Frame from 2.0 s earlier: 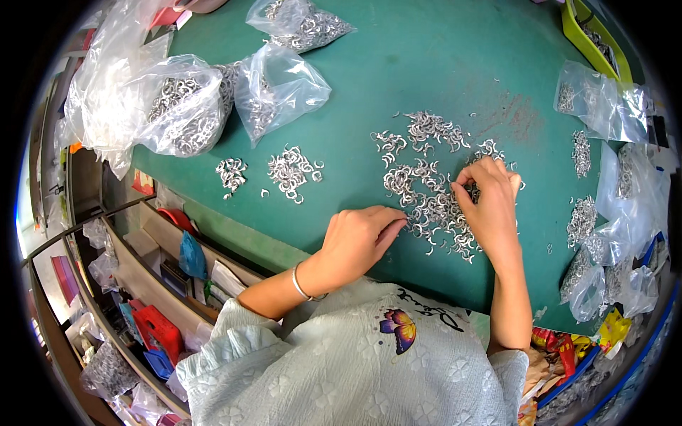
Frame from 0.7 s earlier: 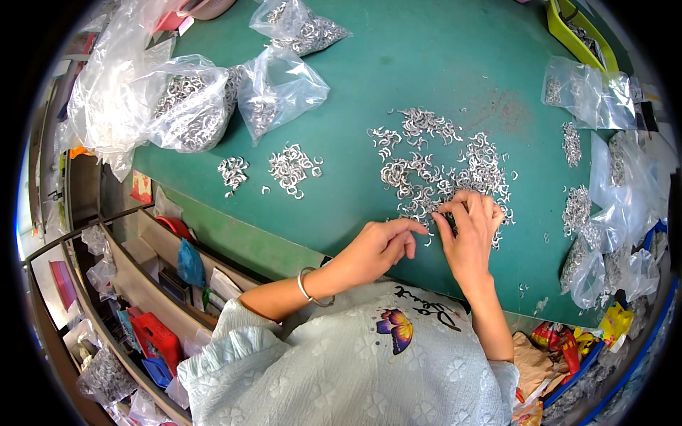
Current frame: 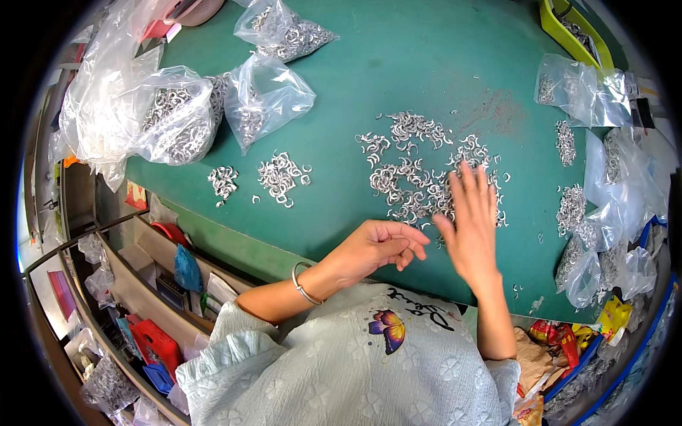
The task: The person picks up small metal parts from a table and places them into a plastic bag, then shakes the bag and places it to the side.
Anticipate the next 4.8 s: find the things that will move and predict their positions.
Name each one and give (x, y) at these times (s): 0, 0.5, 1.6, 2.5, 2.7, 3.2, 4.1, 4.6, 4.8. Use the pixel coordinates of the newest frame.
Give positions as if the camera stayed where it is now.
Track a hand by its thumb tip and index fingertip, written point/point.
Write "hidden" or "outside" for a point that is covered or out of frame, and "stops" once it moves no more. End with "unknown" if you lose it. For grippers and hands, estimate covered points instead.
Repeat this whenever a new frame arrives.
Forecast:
left hand: (409, 242)/(426, 242) (409, 230)/(425, 231) (397, 209)/(415, 210) (401, 202)/(419, 204) (399, 201)/(417, 203) (397, 197)/(416, 197) (390, 184)/(409, 181) stops
right hand: (438, 218)/(454, 177) (447, 242)/(452, 211) (411, 198)/(412, 151) (437, 158)/(441, 146) (428, 150)/(433, 140) (431, 145)/(435, 138) (426, 133)/(427, 123) (426, 130)/(427, 123) (437, 139)/(440, 133)

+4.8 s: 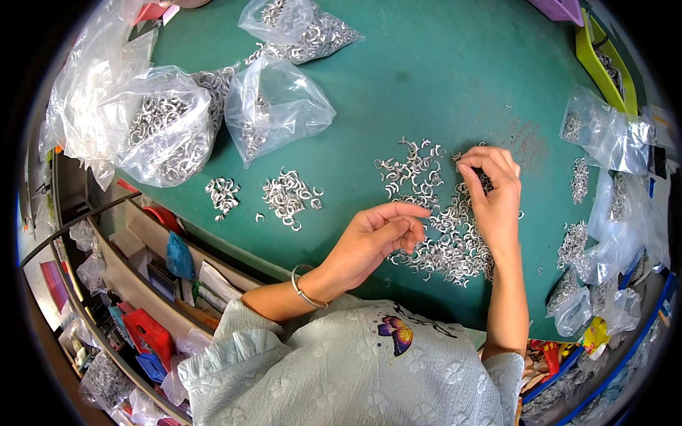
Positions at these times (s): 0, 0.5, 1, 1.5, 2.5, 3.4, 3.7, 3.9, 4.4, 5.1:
left hand: (409, 221)/(428, 216) (410, 221)/(431, 216) (420, 247)/(438, 250) (417, 255)/(435, 254) (417, 253)/(436, 252) (420, 258)/(439, 252) stops
right hand: (460, 169)/(464, 164) (448, 162)/(453, 158) (467, 201)/(469, 192) (441, 201)/(447, 195) (456, 207)/(462, 203) (466, 205)/(470, 201) (476, 211)/(478, 209) (466, 230)/(468, 227) (471, 207)/(478, 199) (481, 226)/(487, 223)

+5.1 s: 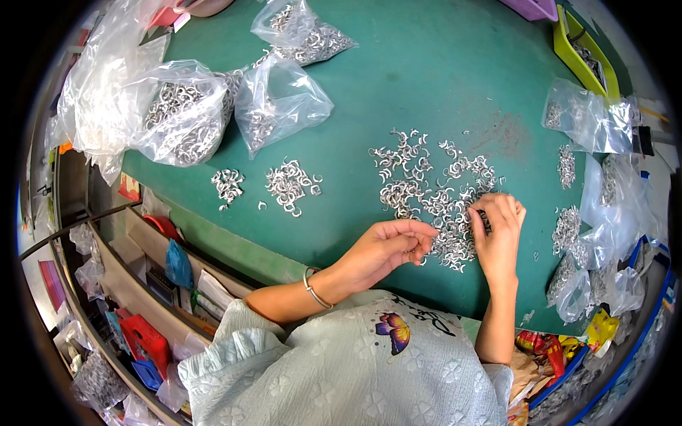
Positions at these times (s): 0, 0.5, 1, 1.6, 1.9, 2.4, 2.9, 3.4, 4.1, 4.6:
handful of small metal parts: hidden hidden hidden hidden (460, 232) (473, 242) (496, 245) (496, 241) stops
left hand: (416, 242)/(436, 234) (417, 237)/(434, 233) (418, 237)/(435, 233) (418, 236)/(436, 232) (434, 234)/(453, 224) (449, 213)/(474, 204) (452, 198)/(456, 189) (445, 205)/(452, 199) (442, 192)/(448, 181) (444, 191)/(446, 184)
right hand: (472, 211)/(477, 207) (464, 206)/(475, 197) (460, 195)/(470, 188) (465, 196)/(470, 194) (486, 220)/(462, 210) (490, 221)/(479, 217) (510, 224)/(502, 226) (508, 220)/(501, 224) (511, 223)/(498, 218) (514, 223)/(505, 222)

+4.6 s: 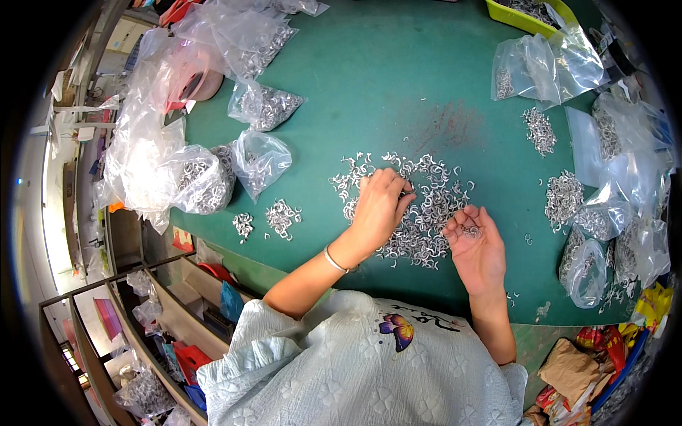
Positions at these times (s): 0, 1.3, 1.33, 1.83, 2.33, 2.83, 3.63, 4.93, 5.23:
handful of small metal parts: (471, 231) (463, 229) (463, 229) (464, 229) (455, 228) (447, 227) (458, 228) (459, 229) (446, 228)
left hand: (410, 197)/(407, 190) (394, 187)/(392, 179) (394, 187)/(391, 178) (394, 188)/(393, 178) (390, 187)/(389, 182) (427, 218)/(434, 210) (377, 175)/(377, 169) (383, 163)/(382, 155) (428, 219)/(440, 209)

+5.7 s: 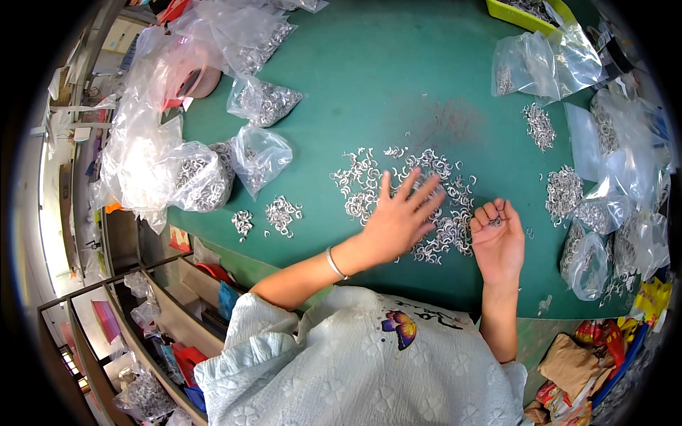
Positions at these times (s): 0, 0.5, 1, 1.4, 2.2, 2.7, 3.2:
handful of small metal parts: (494, 223) (497, 227) (490, 232) (486, 231) (478, 230) (499, 241) (549, 253)
left hand: (428, 226)/(441, 194) (415, 239)/(424, 206) (398, 247)/(404, 217) (386, 247)/(398, 221) (393, 265)/(410, 250) (401, 260)/(417, 247) (399, 259)/(417, 249)

